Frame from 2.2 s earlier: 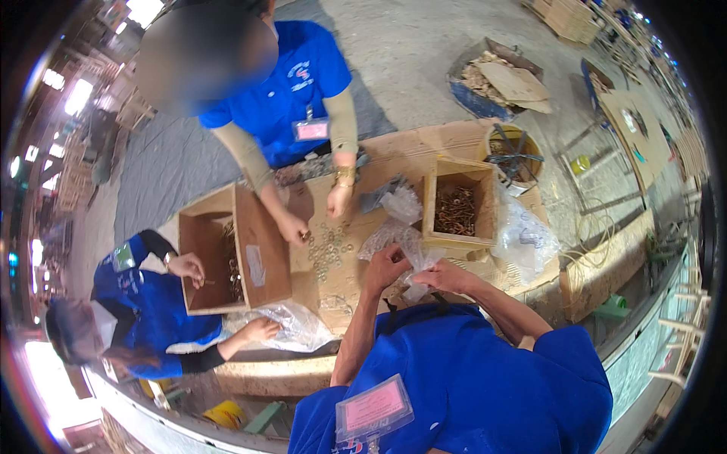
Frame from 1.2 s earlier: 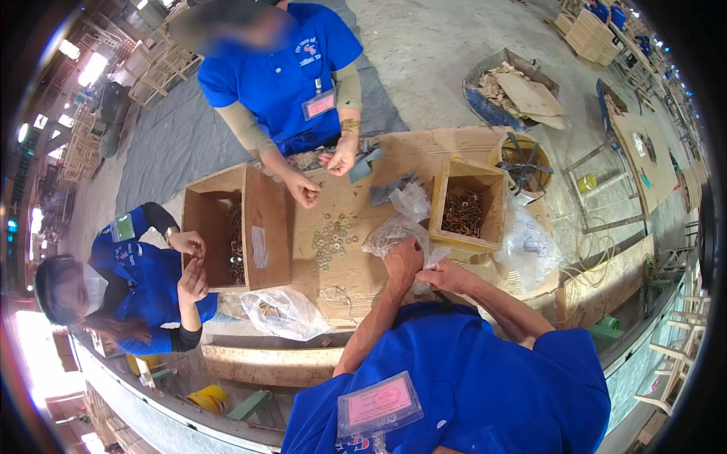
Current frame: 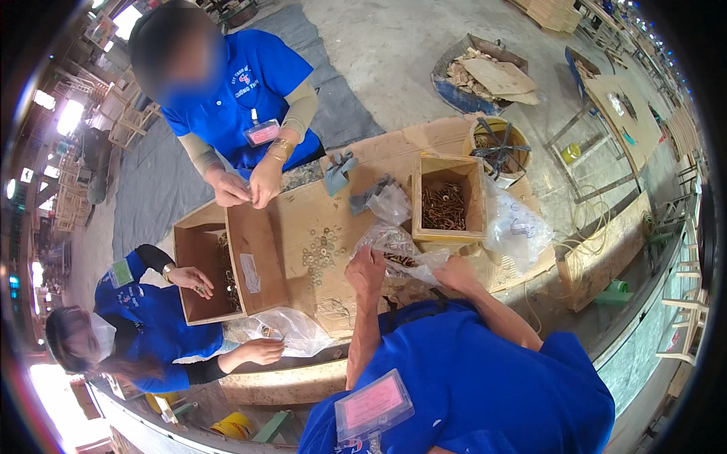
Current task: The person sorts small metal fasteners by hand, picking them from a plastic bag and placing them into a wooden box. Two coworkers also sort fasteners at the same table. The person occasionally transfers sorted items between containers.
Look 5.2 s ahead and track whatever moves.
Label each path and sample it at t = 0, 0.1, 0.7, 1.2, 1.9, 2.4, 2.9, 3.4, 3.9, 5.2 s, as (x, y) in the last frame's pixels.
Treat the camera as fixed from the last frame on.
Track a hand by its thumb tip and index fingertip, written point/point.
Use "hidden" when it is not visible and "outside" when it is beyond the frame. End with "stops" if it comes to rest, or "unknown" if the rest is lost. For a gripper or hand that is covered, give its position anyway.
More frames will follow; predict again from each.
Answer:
clear plastic bag of brass bolts: (395, 252) (402, 255) (391, 224) (406, 215) (401, 225) (397, 231) stops
small metal bolt with washer: hidden hidden hidden hidden (419, 289) (420, 284) (438, 278) (424, 272) (412, 269) (423, 283)
left hand: (376, 248)/(375, 255) (376, 246)/(374, 254) (363, 229)/(362, 234) (409, 227)/(404, 226) (383, 224)/(386, 225) (409, 280)/(413, 276) (436, 280)/(435, 282) (425, 276)/(424, 271) (412, 269)/(414, 267) (428, 287)/(430, 292)
right hand: (433, 272)/(445, 275) (439, 273)/(450, 277) (415, 217)/(425, 218) (433, 214)/(436, 219) (424, 285)/(416, 284) (431, 274)/(422, 274) (444, 270)/(434, 275) (434, 273)/(426, 270) (421, 278)/(413, 277) (431, 275)/(421, 279)

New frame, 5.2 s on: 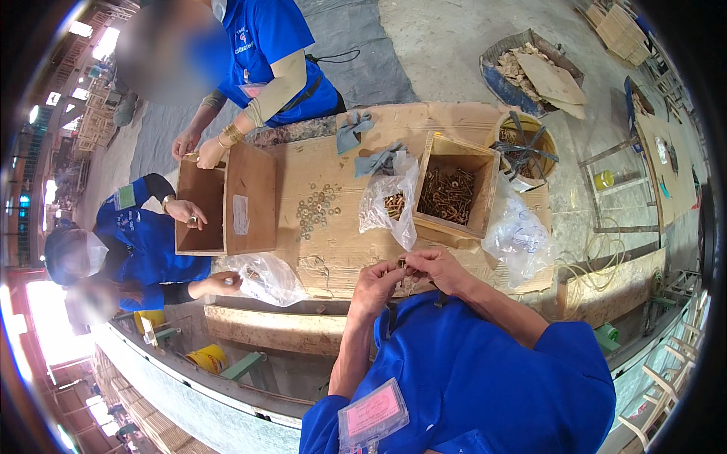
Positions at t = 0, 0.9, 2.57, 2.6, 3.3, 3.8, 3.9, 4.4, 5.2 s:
small metal bolt with washer: (401, 264) (400, 262) (362, 259) (372, 260) (411, 252) (411, 252) (411, 253) (400, 261) (372, 269)
left hand: (405, 271)/(405, 276) (404, 268)/(408, 257) (362, 242)/(367, 246) (367, 245)/(373, 248) (409, 258)/(409, 249) (412, 259)/(408, 243) (413, 260)/(410, 244) (407, 266)/(409, 262) (370, 252)/(377, 251)
right hand: (411, 259)/(401, 260) (407, 264)/(405, 265) (413, 256)/(409, 268) (414, 253)/(410, 265) (421, 246)/(413, 249) (422, 254)/(414, 251) (421, 256)/(413, 252) (411, 267)/(406, 260) (428, 238)/(415, 245)

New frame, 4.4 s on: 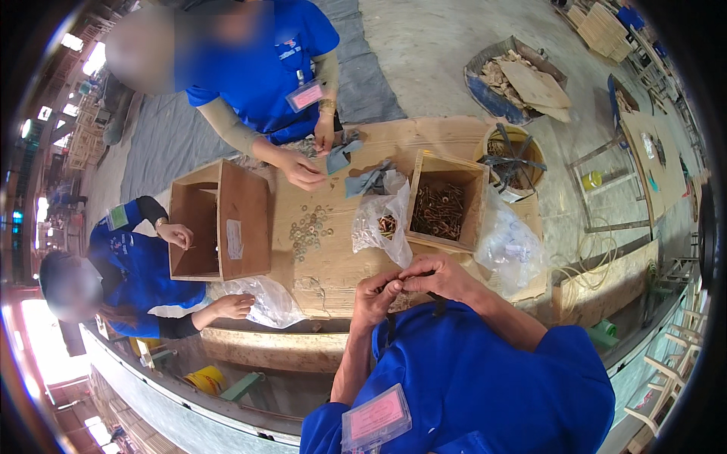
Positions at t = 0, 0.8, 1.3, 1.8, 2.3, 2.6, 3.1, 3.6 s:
small metal bolt with washer: (395, 280) (369, 289) (362, 274) (371, 269) (374, 269) (373, 266) (357, 275) (337, 272)
left hand: (402, 285)/(404, 280) (366, 273)/(372, 272) (375, 261)/(379, 251) (384, 259)/(390, 251) (387, 259)/(391, 249) (387, 256)/(389, 248) (369, 261)/(371, 253) (342, 265)/(343, 257)
right hand: (407, 285)/(402, 279) (421, 257)/(410, 264) (423, 253)/(415, 254) stops

